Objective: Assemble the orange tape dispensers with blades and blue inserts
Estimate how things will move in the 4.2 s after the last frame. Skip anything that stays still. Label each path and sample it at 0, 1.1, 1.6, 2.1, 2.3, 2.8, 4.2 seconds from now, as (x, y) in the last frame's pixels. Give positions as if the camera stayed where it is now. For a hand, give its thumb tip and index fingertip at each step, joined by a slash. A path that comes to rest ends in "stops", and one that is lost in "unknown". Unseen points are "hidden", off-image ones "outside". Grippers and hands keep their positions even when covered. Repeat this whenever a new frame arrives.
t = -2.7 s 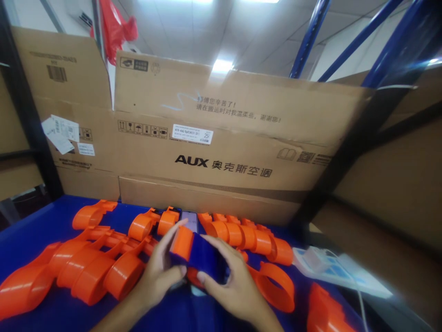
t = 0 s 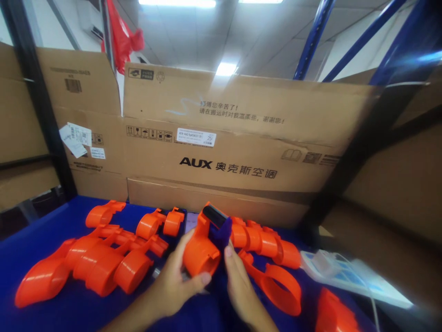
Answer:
orange tape dispenser: (202, 249) (132, 215) stops
orange tape dispenser: (103, 215) (103, 215) (100, 218) (102, 196) (127, 198) (204, 279) (171, 252)
left hand: (204, 274)/(196, 228) (143, 210)/(138, 205) (122, 199)/(117, 196) (113, 190)/(103, 183) (133, 192)/(129, 180) (199, 256)/(202, 235) (175, 224)/(174, 222)
right hand: (225, 247)/(218, 230) (251, 241)/(225, 231) (256, 243)/(229, 232) (269, 241)/(239, 232) (243, 236)/(227, 229) (223, 236)/(218, 223) (206, 263)/(208, 271)

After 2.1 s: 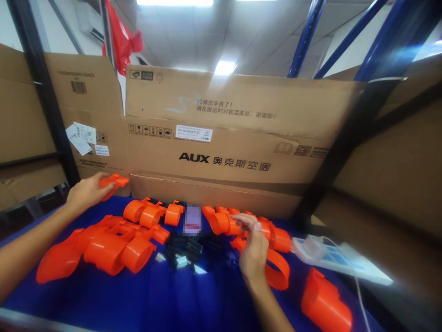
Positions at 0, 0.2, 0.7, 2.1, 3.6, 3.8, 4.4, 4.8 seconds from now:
orange tape dispenser: (110, 186) (135, 183) (199, 242) (172, 225) (181, 236) (181, 236) (188, 245) (185, 241)
thin metal blade: hidden hidden hidden (202, 247) (211, 223) (210, 223) (209, 223) (203, 217)
left hand: (119, 183)/(109, 178) (137, 184)/(134, 174) (197, 235)/(200, 219) (177, 212)/(176, 211) (187, 222)/(188, 225) (188, 222)/(189, 226) (194, 228)/(193, 227) (192, 225)/(192, 225)
right hand: (259, 222)/(234, 217) (237, 219)/(223, 215) (220, 220)/(215, 211) (205, 246)/(207, 252) (213, 222)/(212, 224) (212, 222)/(210, 226) (211, 225)/(212, 226) (215, 226)/(212, 221)

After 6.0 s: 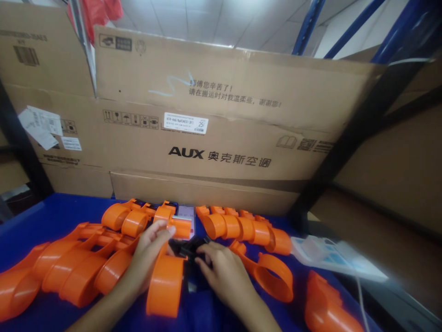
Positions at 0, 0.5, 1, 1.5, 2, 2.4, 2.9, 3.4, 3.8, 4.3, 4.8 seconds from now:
orange tape dispenser: (168, 272) (167, 275) (169, 273) (187, 290) (175, 289) (173, 287) stops
shiny dark metal plate: hidden hidden (200, 244) (194, 236) (185, 237) (181, 232) stops
left hand: (175, 225)/(172, 228) (175, 227)/(173, 230) (176, 227)/(175, 229) (192, 250)/(190, 237) (189, 244)/(188, 234) (186, 240)/(185, 233) (187, 240)/(185, 232) (185, 238)/(184, 231) (185, 239)/(184, 231) (185, 239)/(183, 229) (186, 240)/(183, 233)
right hand: (202, 258)/(197, 255) (194, 262)/(192, 258) (203, 247)/(200, 240) (205, 245)/(200, 233) (212, 240)/(205, 235) (210, 263)/(207, 260) (203, 265)/(202, 261) (207, 260)/(208, 258) (203, 255)/(202, 254) (200, 251)/(194, 247) (200, 273)/(196, 265)

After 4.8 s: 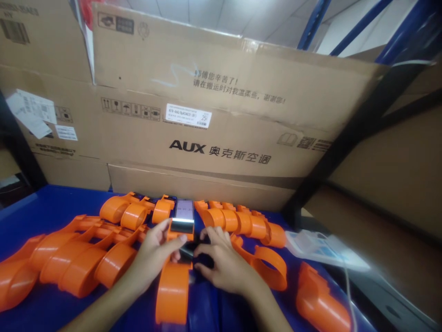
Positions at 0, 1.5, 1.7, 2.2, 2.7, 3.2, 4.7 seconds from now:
orange tape dispenser: (173, 279) (175, 280) (175, 279) (176, 281) (179, 280) (182, 280) (165, 276)
small blue cap: hidden (215, 231) (213, 231) (205, 229) (196, 236) (193, 237) (171, 219)
left hand: (187, 233)/(184, 226) (189, 235)/(186, 228) (189, 236)/(187, 226) (189, 235)/(187, 226) (188, 233)/(186, 227) (189, 234)/(188, 226) (173, 216)/(179, 214)
right hand: (200, 265)/(196, 257) (209, 231)/(213, 225) (210, 230)/(214, 227) (205, 232)/(201, 218) (199, 243)/(195, 223) (203, 244)/(194, 222) (206, 272)/(197, 251)

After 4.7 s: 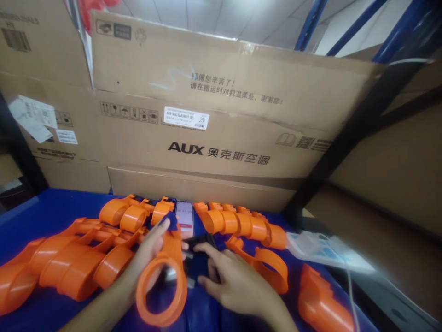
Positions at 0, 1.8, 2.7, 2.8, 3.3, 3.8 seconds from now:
orange tape dispenser: (164, 279) (183, 279) (192, 252) (190, 251) (188, 226) (182, 227)
blue plastic insert: hidden (211, 227) (195, 232) (196, 233) (194, 242) (199, 240)
small blue cap: (170, 221) (175, 229) hidden hidden hidden hidden
left hand: (172, 218)/(178, 216) (177, 230)/(187, 222) (181, 235)/(174, 212) (181, 237)/(175, 210) (181, 237)/(174, 217) (183, 245)/(173, 209)
right hand: (204, 275)/(196, 253) (213, 230)/(202, 228) (202, 242)/(202, 220) (202, 246)/(202, 220) (201, 251)/(199, 228) (202, 250)/(206, 220)

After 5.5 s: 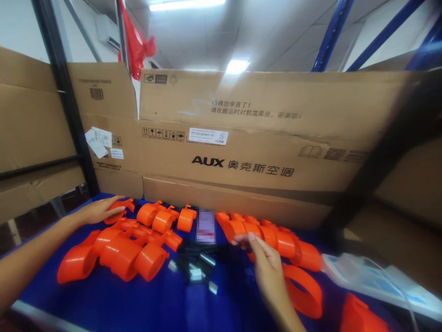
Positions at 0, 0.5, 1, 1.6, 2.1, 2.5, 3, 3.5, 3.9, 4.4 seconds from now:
orange tape dispenser: (77, 262) (80, 262) (112, 209) (226, 267) (209, 259) (197, 247) (183, 244) stops
left hand: (128, 206)/(126, 198) (77, 275)/(98, 244) (116, 224)/(116, 193) (227, 307)/(248, 274) (215, 245)/(215, 224) (192, 220)/(207, 225) (184, 215)/(196, 223) (183, 216)/(193, 225) stops
right hand: (248, 231)/(235, 235) (252, 236)/(239, 238) (238, 238)/(228, 240) (240, 229)/(238, 236) (229, 232)/(227, 223) (221, 244)/(215, 230) (221, 274)/(195, 262) (213, 272)/(198, 260) (209, 275)/(201, 267) (206, 279)/(203, 275)

